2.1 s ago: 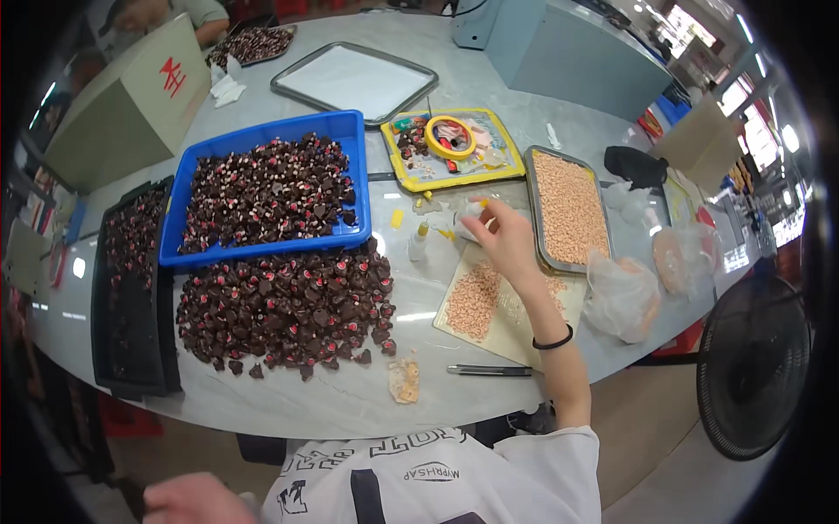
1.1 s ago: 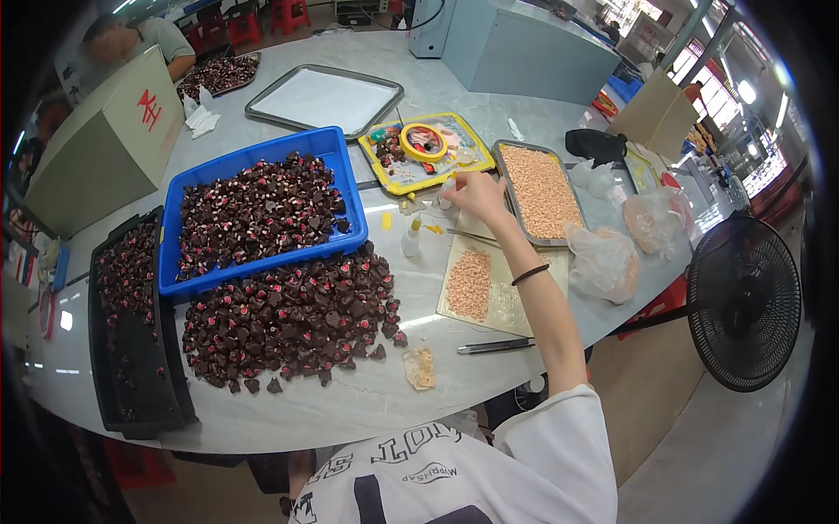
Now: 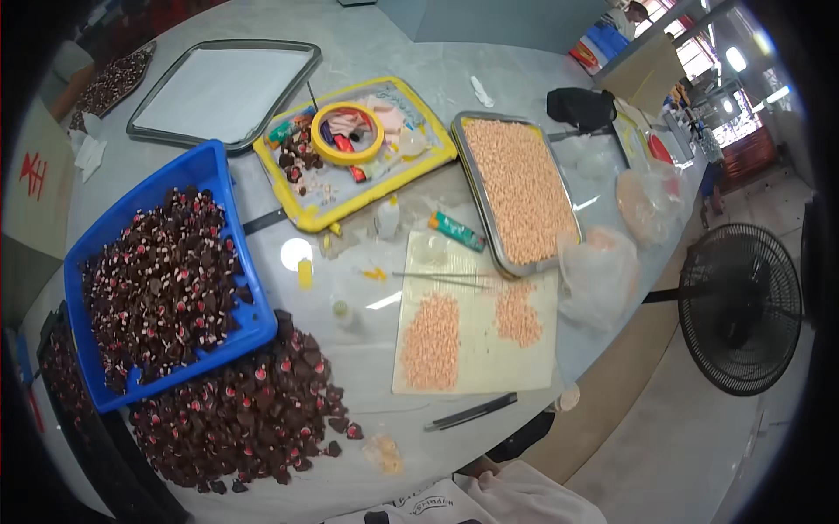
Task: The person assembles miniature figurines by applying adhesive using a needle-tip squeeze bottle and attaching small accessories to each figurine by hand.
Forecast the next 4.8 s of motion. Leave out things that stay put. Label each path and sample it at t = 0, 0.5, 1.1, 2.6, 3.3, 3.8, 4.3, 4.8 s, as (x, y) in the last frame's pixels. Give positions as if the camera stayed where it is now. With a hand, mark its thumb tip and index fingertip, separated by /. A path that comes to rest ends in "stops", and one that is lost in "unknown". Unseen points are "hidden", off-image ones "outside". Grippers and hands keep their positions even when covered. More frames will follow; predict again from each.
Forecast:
needle-tip glue bottle with yellow collar: (345, 316) (345, 316) (345, 316) (390, 452) (445, 406) (427, 405) (432, 491) (408, 495)
brown figurine with red mouth: (240, 486) (240, 486) (240, 486) (247, 495) (330, 487) (329, 486) (326, 479) (326, 477)
right hand: (474, 435)/(475, 432) (466, 416)/(470, 411) (490, 427)/(488, 425) (408, 460)/(397, 417) (486, 370)/(444, 352) (466, 390)/(423, 374) (457, 507)/(443, 463) (446, 523)/(388, 478)

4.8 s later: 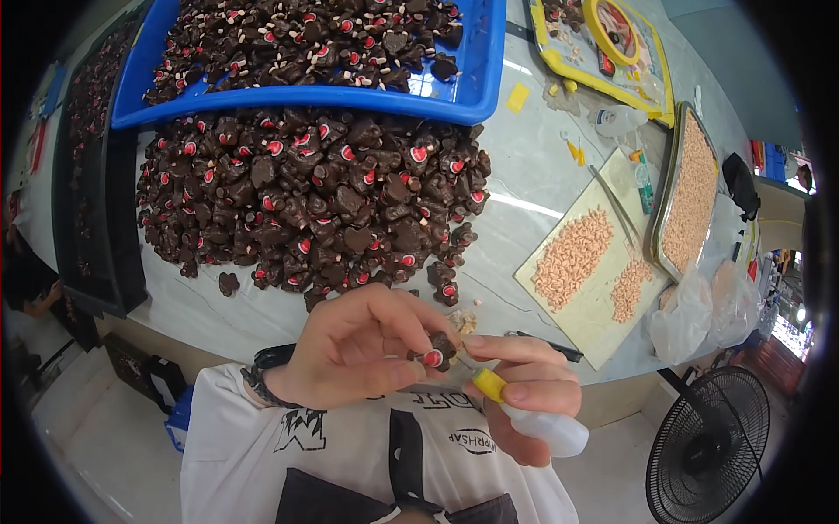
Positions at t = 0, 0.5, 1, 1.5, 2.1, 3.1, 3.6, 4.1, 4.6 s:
needle-tip glue bottle with yellow collar: (540, 422) (542, 424) (548, 423) (556, 435) (495, 335) (511, 375) (534, 422) (506, 438) (503, 436)
brown figurine with red mouth: (435, 352) (436, 358) (435, 355) (429, 345) (426, 354) (440, 373) (441, 377) (428, 395) (429, 397)
tiny peach accessory piece: hidden hidden hidden hidden hidden (462, 348) (474, 393) (446, 414) (441, 417)
left hand: (409, 374)/(423, 347) (412, 378)/(422, 349) (410, 376)/(420, 344) (407, 377)/(411, 342) (419, 384)/(442, 331) (433, 401)/(467, 342) (436, 401)/(458, 356) (434, 382)/(442, 379) (435, 388)/(436, 386)
right hand: (537, 470)/(511, 388) (543, 438)/(505, 390) (545, 441)/(505, 390) (537, 481)/(546, 409) (487, 305)/(504, 303) (457, 354)/(500, 351) (480, 404)/(509, 405) (462, 429)/(463, 430) (457, 435)/(455, 432)

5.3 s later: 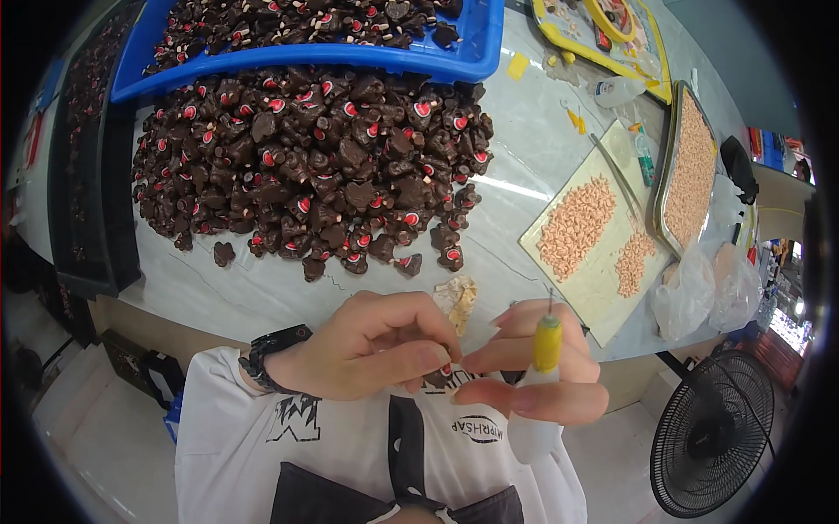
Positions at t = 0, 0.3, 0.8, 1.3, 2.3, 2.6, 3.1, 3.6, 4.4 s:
needle-tip glue bottle with yellow collar: (537, 409) (538, 415) (545, 413) (519, 412) (541, 394) (544, 387) (574, 429) (600, 443) (588, 439)
brown figurine with red mouth: (440, 375) (445, 352) (456, 364) (457, 355) (460, 319) (469, 314) (469, 373) (453, 388) (450, 394)
tiny peach accessory piece: (460, 376) (465, 372) (484, 353) hidden hidden hidden hidden hidden hidden
left hand: (438, 353)/(449, 350) (428, 367)/(447, 329) (441, 396)/(455, 334) (451, 380)/(447, 335) (448, 363)/(456, 282) (458, 349)/(488, 272) (442, 396)/(501, 338) (426, 423)/(489, 371) (422, 427)/(489, 377)
right hand: (453, 389)/(499, 390) (444, 374)/(539, 394) (469, 357)/(565, 385) (462, 342)/(533, 399) (480, 347)/(561, 371) (475, 346)/(558, 363) (490, 447)/(610, 419) (606, 494)/(571, 431) (604, 482)/(540, 425)

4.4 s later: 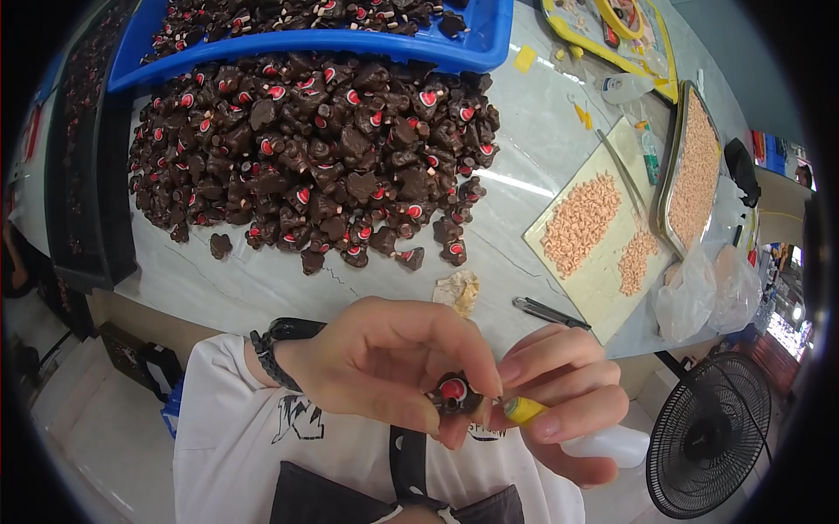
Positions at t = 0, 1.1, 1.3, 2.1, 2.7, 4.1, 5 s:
needle-tip glue bottle with yellow collar: (593, 440) (559, 424) (556, 413) (463, 336) (536, 420) (530, 389) (578, 349)
brown figurine with red mouth: (454, 394) (464, 356) (463, 336) (386, 306) (435, 362) (423, 408) (475, 406)
crumpled glue-stained tissue: (458, 291) (458, 291) (458, 291) (457, 333) (457, 363) hidden hidden
tiny peach accessory piece: hidden hidden hidden (412, 299) hidden (451, 407) hidden
left hand: (424, 429)/(495, 377) (448, 383)/(442, 314) (446, 364)/(424, 307) (340, 288)/(404, 286) (416, 351)/(443, 335) (369, 393)/(421, 379) (458, 417)/(490, 367)
right hand: (607, 483)/(545, 426) (451, 375)/(572, 382) (452, 348)/(567, 367) (450, 314)/(457, 300) (484, 393)/(544, 381) (498, 350)/(546, 353) (572, 306)/(600, 320)

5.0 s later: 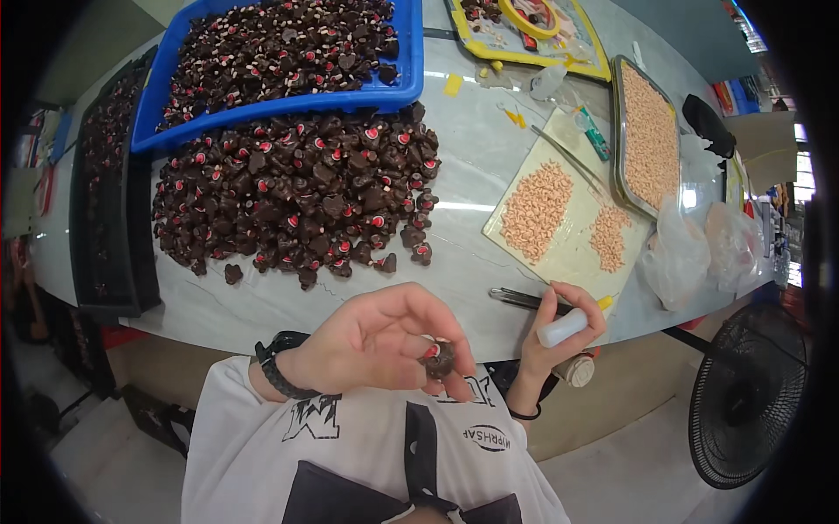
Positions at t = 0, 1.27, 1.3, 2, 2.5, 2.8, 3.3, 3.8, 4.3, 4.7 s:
needle-tip glue bottle with yellow collar: (566, 326) (557, 297) (555, 295) (532, 397) (537, 405) (535, 318) (580, 392) (547, 378) (540, 375) (551, 361)
brown figurine with red mouth: (438, 359) (452, 321) (450, 320) (421, 363) (423, 372) (430, 333) (433, 327) (428, 331) (424, 329) (415, 323)
tiny peach accessory piece: hidden (470, 322) (470, 321) (460, 332) (452, 341) (447, 346) (450, 337) (444, 337) (437, 336) (431, 336)
tiny peach accessory piece: hidden hidden hidden (454, 384) (446, 405) (455, 332) (461, 260) stops
left hand: (422, 368)/(446, 322) (445, 352)/(449, 289) (448, 354)/(449, 291) (399, 379)/(441, 338) (410, 394)/(445, 346) (422, 359)/(434, 308) (421, 356)/(430, 305) (415, 358)/(439, 304) (413, 353)/(433, 302) (405, 350)/(419, 295)
right hand: (551, 288)/(580, 293) (539, 275)/(568, 268) (538, 272)/(566, 266) (437, 395)/(527, 376) (454, 394)/(543, 381) (506, 281)/(535, 281) (565, 448)/(575, 362) (564, 409)/(494, 349) (550, 394)/(489, 342) (525, 342)/(551, 309)

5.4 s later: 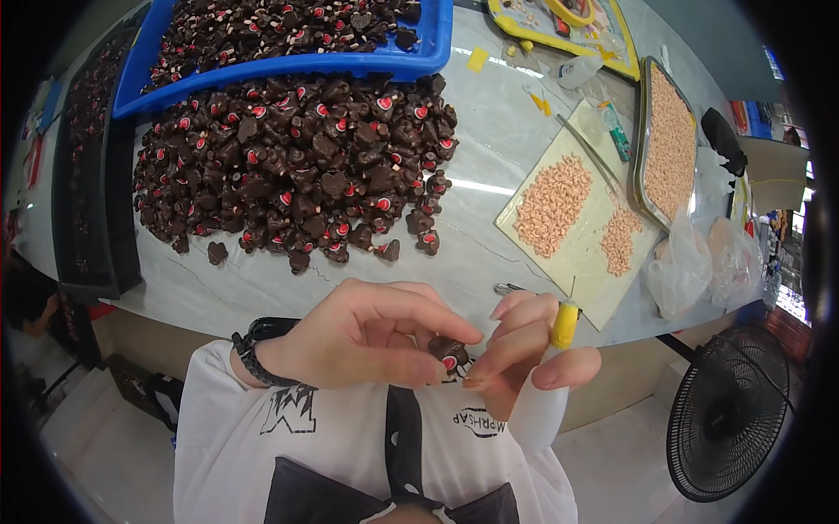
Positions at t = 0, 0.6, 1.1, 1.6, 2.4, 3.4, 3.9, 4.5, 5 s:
needle-tip glue bottle with yellow collar: (543, 396) (539, 375) (569, 359) (554, 344) (567, 397) (524, 412) (530, 399) (527, 404) (521, 396)
brown figurine with red mouth: (448, 356) (446, 360) (367, 182) hidden hidden hidden hidden hidden hidden
brown figurine with red mouth: (218, 253) (218, 253) (218, 253) (218, 253) (392, 298) (406, 323) (404, 312) (416, 326) (409, 324)
tiny peach accessory piece: (468, 383) (462, 367) (382, 183) hidden hidden hidden hidden hidden hidden
left hand: (430, 379)/(473, 333) (431, 378)/(465, 338) (350, 198)/(367, 154) (223, 280)/(203, 257) (381, 306)/(409, 268) (402, 341)/(429, 310) (391, 335)/(414, 288) (389, 341)/(418, 298) (383, 342)/(411, 296)
right hand: (455, 377)/(540, 373) (449, 379)/(538, 341) (497, 356)/(581, 315) (503, 323)/(566, 296) (559, 442)/(620, 330) (540, 468)/(480, 365) (533, 459)/(512, 341) (543, 438)/(472, 358) (519, 416)/(467, 353)

